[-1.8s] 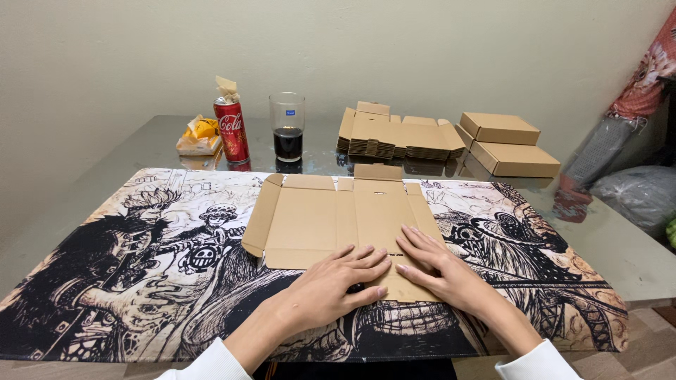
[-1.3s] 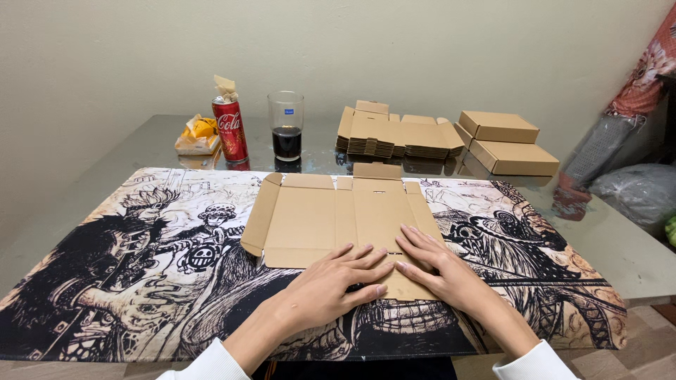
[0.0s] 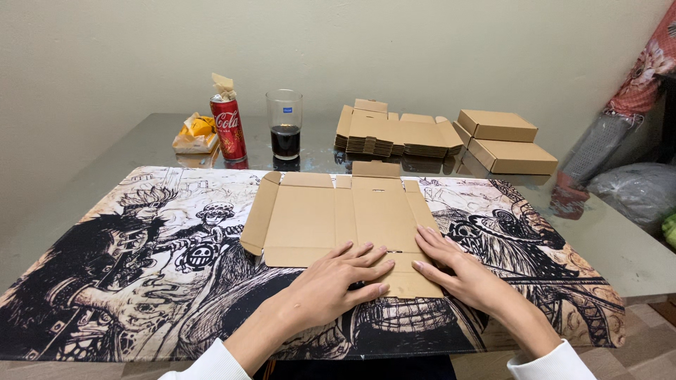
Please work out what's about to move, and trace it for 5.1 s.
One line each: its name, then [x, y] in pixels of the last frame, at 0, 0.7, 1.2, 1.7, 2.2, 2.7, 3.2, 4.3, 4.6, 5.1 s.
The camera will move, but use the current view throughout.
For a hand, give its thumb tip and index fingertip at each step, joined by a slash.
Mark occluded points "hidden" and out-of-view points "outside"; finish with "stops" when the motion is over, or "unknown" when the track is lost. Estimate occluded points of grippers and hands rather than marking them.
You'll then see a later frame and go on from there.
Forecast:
flat unfolded cardboard box blank: [346, 221] [345, 221] [346, 220] [348, 220] [349, 220] [351, 221] [368, 221] stops
left hand: [385, 291]/[396, 267] [386, 291]/[397, 268] [386, 291]/[396, 270] [377, 285]/[387, 266] [381, 288]/[388, 266] [378, 287]/[380, 260] [371, 287]/[379, 258] [333, 278]/[346, 250] stops
right hand: [417, 269]/[412, 237] [418, 269]/[411, 236] [409, 268]/[410, 237] [415, 261]/[414, 232] [404, 263]/[412, 227] [397, 262]/[406, 230] [439, 264]/[426, 234] [418, 268]/[398, 248] [399, 276]/[385, 249] [396, 275]/[379, 253]

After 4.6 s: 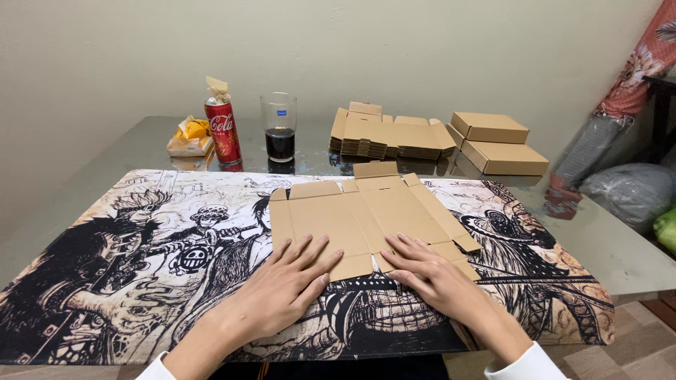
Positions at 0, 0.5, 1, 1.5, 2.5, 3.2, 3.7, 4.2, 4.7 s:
flat unfolded cardboard box blank: [367, 223] [366, 223] [366, 223] [367, 223] [368, 222] [363, 231] [357, 240] stops
left hand: [326, 281]/[343, 251] [325, 281]/[342, 250] [325, 280]/[342, 250] [326, 279]/[343, 250] [327, 278]/[345, 249] [379, 352]/[385, 303] [310, 263]/[316, 237] stops
right hand: [392, 277]/[379, 250] [390, 275]/[373, 254] [377, 280]/[362, 254] [379, 275]/[371, 249] [381, 273]/[373, 250] [389, 275]/[405, 247] [411, 261]/[398, 239] stops

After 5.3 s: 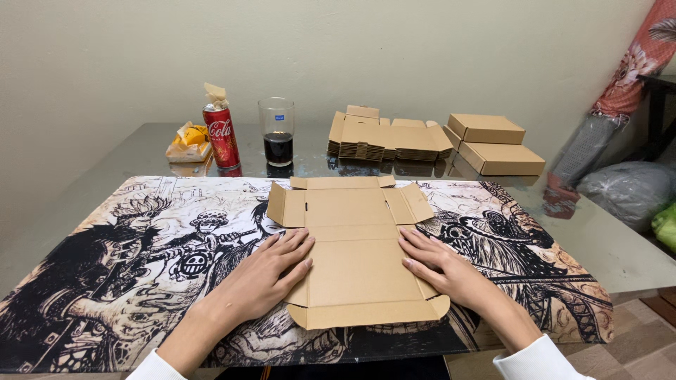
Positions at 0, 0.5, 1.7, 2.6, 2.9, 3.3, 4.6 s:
flat unfolded cardboard box blank: [355, 239] [356, 238] [355, 236] [350, 229] [350, 230] [350, 229] [344, 224]
left hand: [311, 266]/[318, 240] [313, 269]/[317, 238] [329, 292]/[322, 237] [331, 296]/[324, 240] [331, 295]/[323, 239] [333, 295]/[323, 238] [341, 293]/[348, 258]
right hand: [409, 266]/[396, 241] [407, 272]/[397, 241] [419, 276]/[404, 244] [424, 257]/[408, 238] [425, 262]/[410, 239] [457, 294]/[421, 248] [413, 252]/[426, 225]

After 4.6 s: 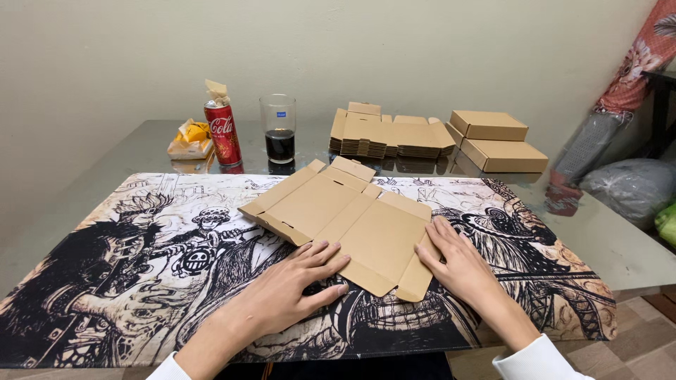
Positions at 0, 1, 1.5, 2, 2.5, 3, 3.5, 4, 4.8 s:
flat unfolded cardboard box blank: [346, 222] [346, 222] [347, 222] [347, 221] [346, 222] [340, 221] [347, 222] [357, 222] [370, 220]
left hand: [344, 290]/[350, 255] [344, 289]/[350, 255] [344, 290]/[350, 255] [345, 289]/[351, 255] [345, 290]/[351, 255] [360, 306]/[361, 261] [370, 295]/[386, 255] [328, 275]/[331, 239] [335, 295]/[333, 242]
right hand: [415, 249]/[429, 223] [402, 267]/[423, 225] [396, 281]/[418, 227] [395, 290]/[415, 233] [403, 289]/[415, 234] [418, 269]/[416, 231] [423, 256]/[421, 228] [430, 251]/[431, 225] [438, 245]/[442, 221]

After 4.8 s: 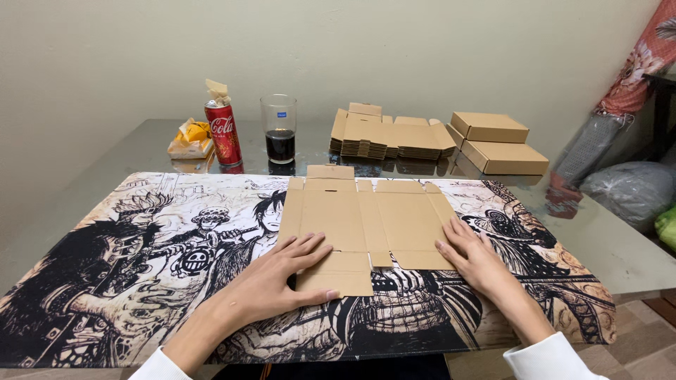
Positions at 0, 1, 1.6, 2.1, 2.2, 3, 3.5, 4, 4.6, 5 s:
flat unfolded cardboard box blank: [371, 222] [379, 224] [378, 223] [374, 223] [375, 223] [375, 224] [358, 235] [354, 247] stops
left hand: [335, 297]/[333, 243] [354, 302]/[353, 252] [353, 300]/[353, 253] [333, 287]/[348, 252] [321, 285]/[349, 253] [337, 289]/[340, 254] [383, 354]/[389, 313] [308, 261]/[309, 232] [312, 257]/[314, 235] [312, 257]/[315, 235]
right hand: [438, 247]/[443, 223] [435, 244]/[449, 222] [411, 256]/[406, 232] [403, 269]/[385, 251] [404, 268]/[386, 251] [390, 270]/[392, 252] [396, 280]/[399, 246] [421, 263]/[398, 244] [413, 263]/[402, 243] [414, 261]/[402, 242]

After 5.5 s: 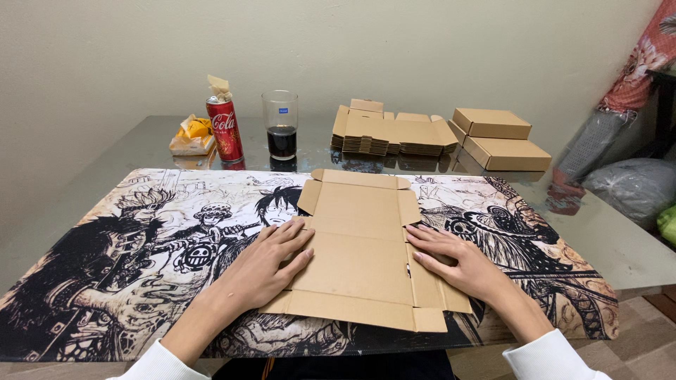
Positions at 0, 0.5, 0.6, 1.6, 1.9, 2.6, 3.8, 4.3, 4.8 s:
flat unfolded cardboard box blank: [358, 241] [357, 240] [357, 240] [357, 232] [358, 231] [358, 230] [357, 229] stops
right hand: [416, 257]/[404, 238] [409, 273]/[405, 236] [410, 273]/[404, 236] [420, 259]/[412, 234] [418, 261]/[423, 237] [433, 267]/[426, 233] [431, 248]/[427, 237] unknown

